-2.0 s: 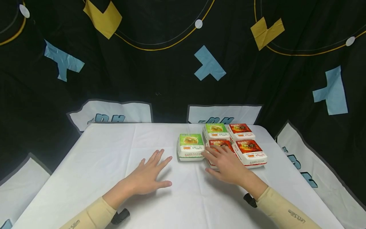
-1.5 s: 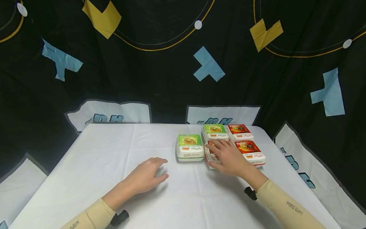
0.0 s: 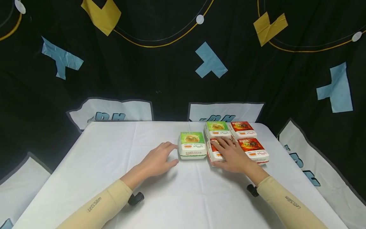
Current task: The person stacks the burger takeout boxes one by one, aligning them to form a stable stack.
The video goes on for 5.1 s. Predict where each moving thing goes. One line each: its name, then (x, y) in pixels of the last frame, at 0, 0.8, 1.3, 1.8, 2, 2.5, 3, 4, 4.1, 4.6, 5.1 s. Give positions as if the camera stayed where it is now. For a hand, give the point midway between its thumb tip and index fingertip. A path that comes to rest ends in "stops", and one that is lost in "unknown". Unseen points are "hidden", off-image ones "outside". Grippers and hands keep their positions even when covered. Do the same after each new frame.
green and white burger box: (192, 146) (192, 146) (193, 145) (192, 145) (191, 146) (188, 146) (180, 148) (169, 150) stops
left hand: (174, 154) (186, 144) (188, 143) (187, 144) (187, 144) (182, 145) (175, 147) (164, 149) stops

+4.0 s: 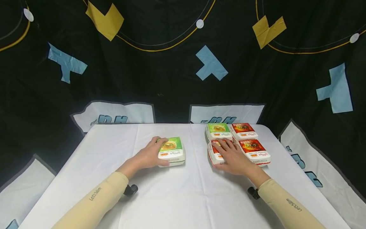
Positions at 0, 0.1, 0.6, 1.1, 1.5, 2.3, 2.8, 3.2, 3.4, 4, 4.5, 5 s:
red and white burger box: (224, 154) (224, 154) (224, 154) (224, 154) (224, 154) (224, 154) (224, 154) (222, 154) (220, 154) (215, 150) (208, 147) (203, 146)

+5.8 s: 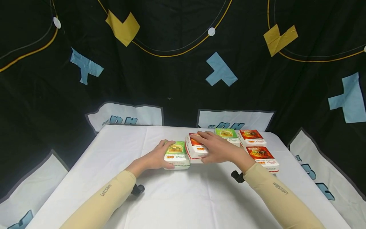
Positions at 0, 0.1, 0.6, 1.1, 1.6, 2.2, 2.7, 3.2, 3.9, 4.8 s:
red and white burger box: (201, 148) (200, 147) (195, 146) (192, 145) (189, 146) (185, 145) (183, 145) (182, 145) (180, 144) (177, 145)
right hand: (191, 147) (190, 147) (185, 146) (182, 145) (178, 146) (175, 145) (175, 147) (176, 146) (174, 145) (171, 145)

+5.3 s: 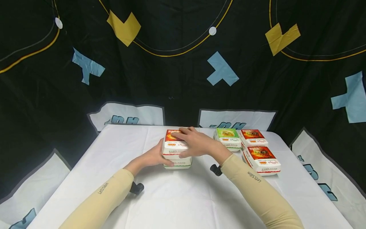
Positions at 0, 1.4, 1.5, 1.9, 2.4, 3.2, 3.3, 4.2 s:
left hand: (169, 150) (170, 142) stops
right hand: (171, 145) (170, 146) (170, 146) (172, 145) (183, 143) (206, 145) (209, 145) (230, 151)

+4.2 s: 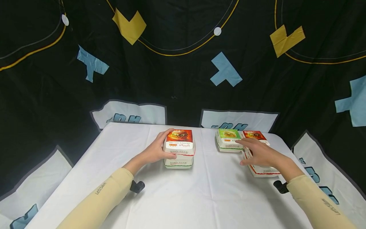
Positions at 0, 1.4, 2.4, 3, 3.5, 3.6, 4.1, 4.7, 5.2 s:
red and white burger box: (264, 162) (264, 162) (263, 162) (263, 163) (263, 163) (263, 163) (263, 163) (260, 161) (256, 159)
right hand: (232, 152) (243, 159) (247, 162) (250, 163) (249, 163) (249, 163) (249, 164) (246, 161) (242, 158)

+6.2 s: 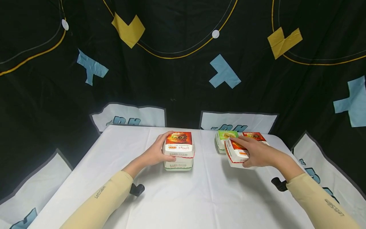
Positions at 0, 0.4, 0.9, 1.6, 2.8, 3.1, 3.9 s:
red and white burger box: (242, 153) (237, 150) (231, 147) (224, 144) (211, 135) (208, 134) (200, 133)
right hand: (231, 151) (226, 149) (221, 145) (213, 143) (201, 134) (198, 134) (190, 132)

